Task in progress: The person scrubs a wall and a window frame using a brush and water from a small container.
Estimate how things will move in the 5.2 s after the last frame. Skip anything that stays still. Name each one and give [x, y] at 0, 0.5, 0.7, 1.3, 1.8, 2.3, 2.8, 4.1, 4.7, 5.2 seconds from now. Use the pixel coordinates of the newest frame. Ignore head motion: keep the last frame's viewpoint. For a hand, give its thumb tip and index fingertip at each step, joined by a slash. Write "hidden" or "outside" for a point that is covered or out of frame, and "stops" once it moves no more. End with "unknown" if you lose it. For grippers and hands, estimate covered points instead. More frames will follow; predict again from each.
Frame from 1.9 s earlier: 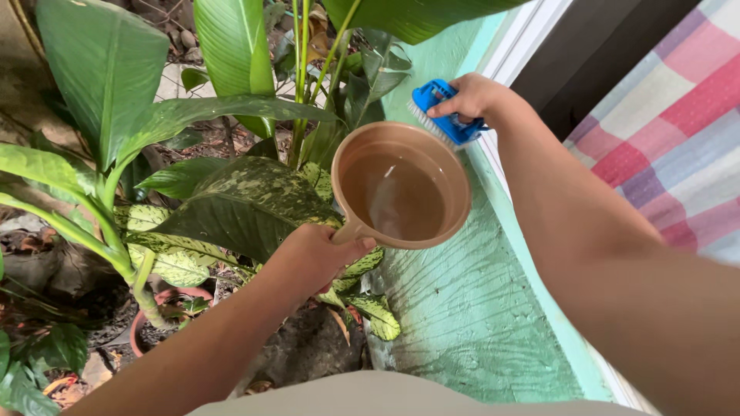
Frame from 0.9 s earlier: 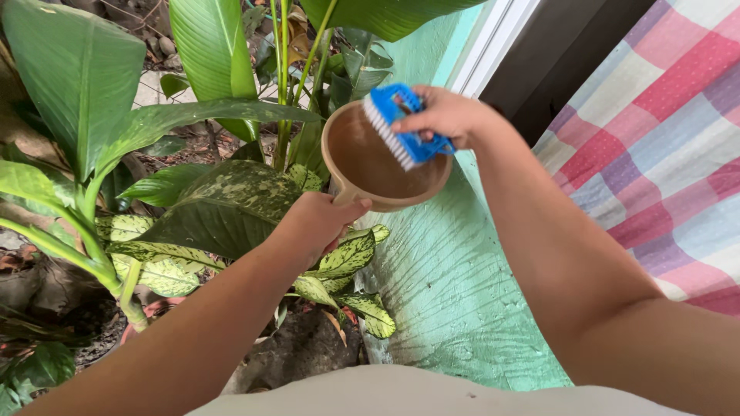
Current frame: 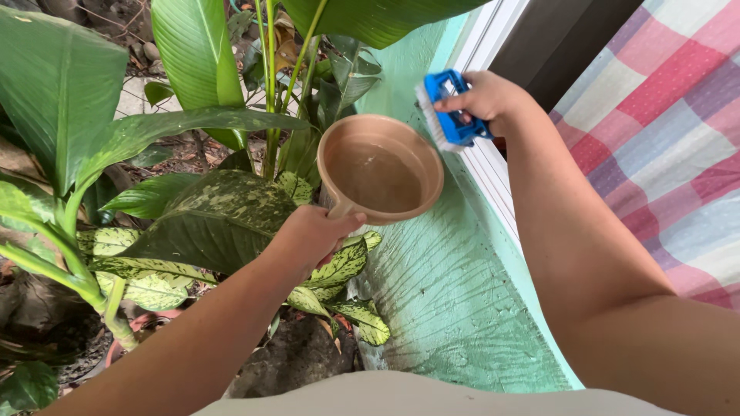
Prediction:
tan plastic water dipper: [379, 169] [389, 165] [384, 159] [379, 159] [379, 157] [374, 156] [357, 164] [359, 174] [347, 194] [337, 195]
blue scrub brush: [451, 110] [448, 112] [478, 129] [458, 126] [454, 123] [449, 117] [443, 129] [414, 99] [407, 120] [433, 176]
left hand: [362, 218]/[346, 241] [370, 214]/[354, 238] [364, 209]/[348, 234] [361, 210]/[342, 234] [359, 209]/[343, 233] [357, 213]/[335, 240] [336, 221]/[321, 246] [346, 226]/[333, 250] [340, 250]/[326, 276] [331, 255]/[318, 284]
right hand: [437, 109]/[442, 98] [433, 115]/[437, 105] [460, 130]/[466, 122] [440, 128]/[455, 114] [436, 125]/[450, 114] [428, 118]/[444, 113] [428, 137]/[435, 124] [414, 115]/[405, 94] [421, 138]/[412, 126] [443, 180]/[426, 170]

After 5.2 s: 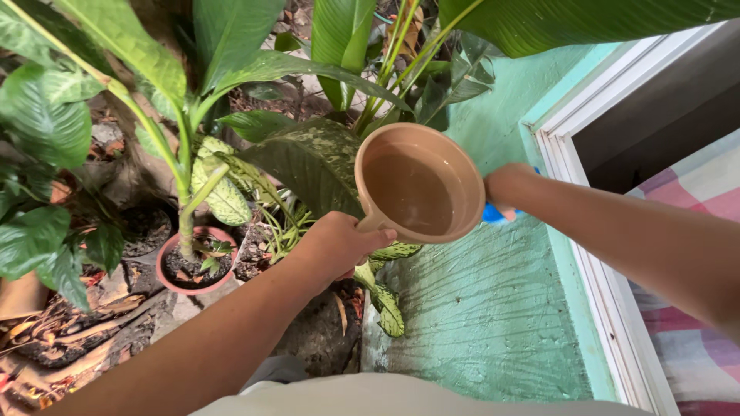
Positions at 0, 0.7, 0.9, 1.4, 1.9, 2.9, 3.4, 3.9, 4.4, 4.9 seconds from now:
tan plastic water dipper: [420, 183] [415, 189] [416, 189] [415, 224] [445, 252] [424, 240] [419, 233] [416, 238] [417, 246] [418, 249]
blue scrub brush: [502, 206] [504, 243] [510, 276] [491, 223] [446, 266] [521, 244] [523, 243] [529, 382] [514, 275] [497, 384]
left hand: [392, 235]/[367, 258] [384, 238]/[357, 257] [378, 239]/[349, 259] [369, 256]/[332, 266] [396, 280]/[363, 285] [386, 287]/[361, 305] [381, 279]/[351, 300] [379, 287]/[356, 305] [377, 296]/[348, 315] [379, 298]/[348, 319]
right hand: [512, 213]/[497, 197] [521, 258]/[514, 251] [527, 293]/[516, 273] [474, 227]/[486, 205] [428, 269]/[443, 244] [536, 264]/[526, 255] [545, 261]/[534, 249] [508, 402]/[503, 397] [525, 299]/[521, 291] [511, 414]/[491, 379]

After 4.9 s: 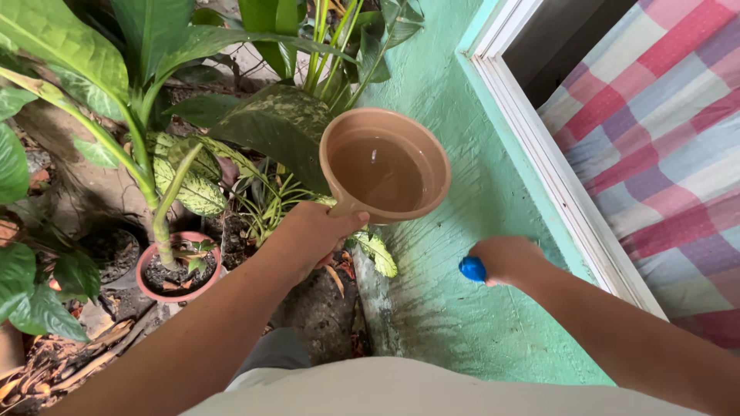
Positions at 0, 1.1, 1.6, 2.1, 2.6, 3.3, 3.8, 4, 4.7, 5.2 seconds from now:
tan plastic water dipper: [385, 164] [462, 164] [466, 164] [422, 156] [422, 147] [414, 169] [459, 231] [491, 256] [524, 296] [491, 232]
blue scrub brush: [479, 267] [477, 142] [494, 141] [525, 176] [540, 204] [550, 284] [563, 274] [526, 293] outside [546, 310]
left hand: [364, 216]/[343, 242] [428, 199]/[396, 215] [431, 201]/[403, 214] [388, 194]/[363, 209] [377, 181]/[350, 192] [362, 194]/[335, 199] [405, 254]/[376, 254] [441, 280]/[406, 277] [461, 304]/[431, 296] [431, 241]/[402, 235]
right hand: [494, 284]/[473, 265] [464, 158]/[465, 112] [484, 150]/[502, 105] [507, 173]/[534, 161] [527, 194]/[551, 191] [536, 268]/[568, 280] [549, 256]/[573, 260] [510, 293]/[531, 265] [605, 403]/outside [543, 300]/[567, 311]

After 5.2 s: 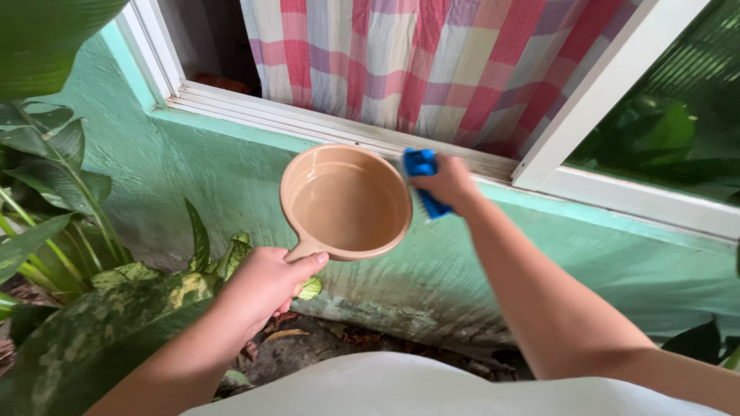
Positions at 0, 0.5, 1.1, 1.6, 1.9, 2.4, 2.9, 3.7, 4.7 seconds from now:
tan plastic water dipper: [346, 202] [315, 194] [283, 194] [276, 189] [284, 188] [287, 188] [251, 188] [204, 186] [177, 192]
blue scrub brush: [427, 183] [416, 183] [391, 174] [420, 180] [499, 194] [465, 168] [379, 157] [358, 150] [287, 141]
left hand: [324, 259]/[303, 282] [292, 252]/[273, 276] [264, 248]/[248, 271] [256, 244]/[236, 266] [261, 246]/[240, 269] [264, 244]/[247, 265] [233, 251]/[212, 274] [189, 250]/[168, 279] [165, 258]/[150, 290]
right hand: [419, 181]/[435, 168] [401, 182]/[421, 165] [377, 176]/[396, 162] [407, 181]/[427, 166] [479, 185]/[503, 179] [449, 164]/[471, 157] [363, 155]/[382, 141] [340, 150]/[358, 131] [271, 145]/[284, 127]

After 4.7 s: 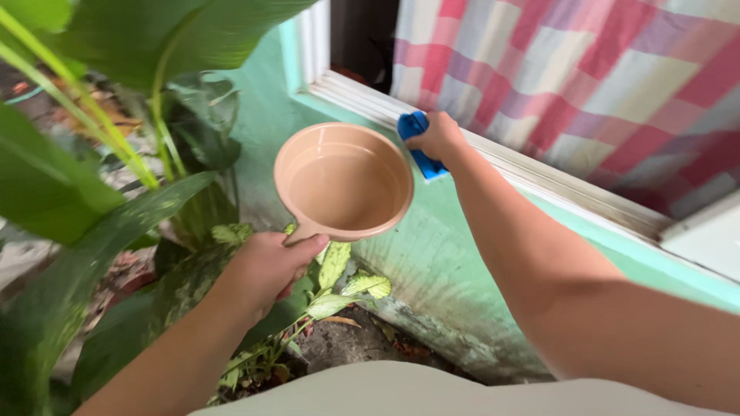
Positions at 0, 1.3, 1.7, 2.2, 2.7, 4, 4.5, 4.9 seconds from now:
tan plastic water dipper: [343, 181] [555, 236] [579, 258] [602, 265] [597, 264] [548, 273] [464, 244] [441, 225]
blue scrub brush: [422, 146] [715, 298] [633, 257] outside [736, 292] [623, 243] [623, 210] [540, 183]
left hand: [322, 238]/[303, 263] [518, 291]/[489, 307] [540, 310]/[510, 321] [561, 321]/[530, 334] [559, 320]/[528, 333] [514, 335]/[487, 355] [436, 305]/[412, 327] [411, 282]/[381, 304]
right hand: [407, 147]/[422, 131] [701, 289]/[727, 290] [622, 253]/[648, 239] [738, 309]/outside [715, 303]/outside [609, 240]/[634, 232] [606, 204]/[627, 194] [521, 179]/[546, 170]

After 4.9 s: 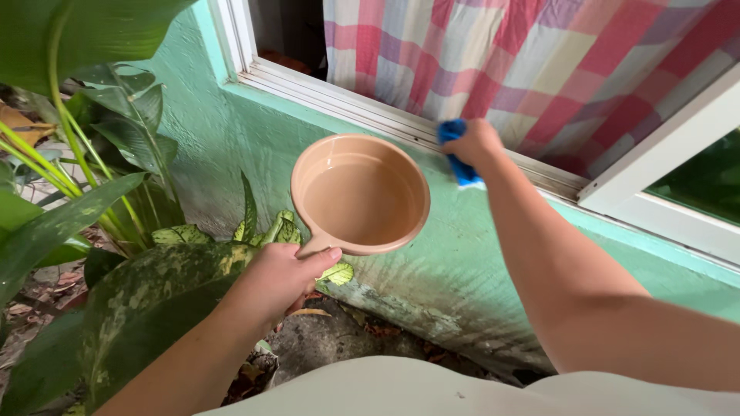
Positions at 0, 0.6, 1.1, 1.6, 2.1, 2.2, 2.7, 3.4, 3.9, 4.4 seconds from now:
tan plastic water dipper: [360, 194] [378, 169] [393, 182] [358, 174] [431, 179] [437, 181] [466, 222] [450, 213] [449, 228] [453, 230]
blue scrub brush: [460, 153] [458, 111] [515, 179] [469, 125] [429, 196] [433, 199] [466, 217] [474, 171] [482, 165] [471, 160]
left hand: [338, 253]/[312, 278] [347, 221]/[326, 240] [363, 234]/[339, 252] [333, 231]/[316, 248] [405, 233]/[380, 253] [410, 234]/[385, 255] [436, 268]/[412, 284] [429, 255]/[413, 269] [428, 270]/[410, 283] [432, 274]/[413, 286]
right hand: [443, 150]/[464, 140] [452, 90]/[451, 96] [500, 175]/[521, 162] [459, 117]/[464, 112] [423, 191]/[409, 175] [430, 195]/[419, 184] [467, 230]/[468, 189] [469, 185]/[467, 161] [483, 183]/[484, 165] [469, 167]/[477, 154]

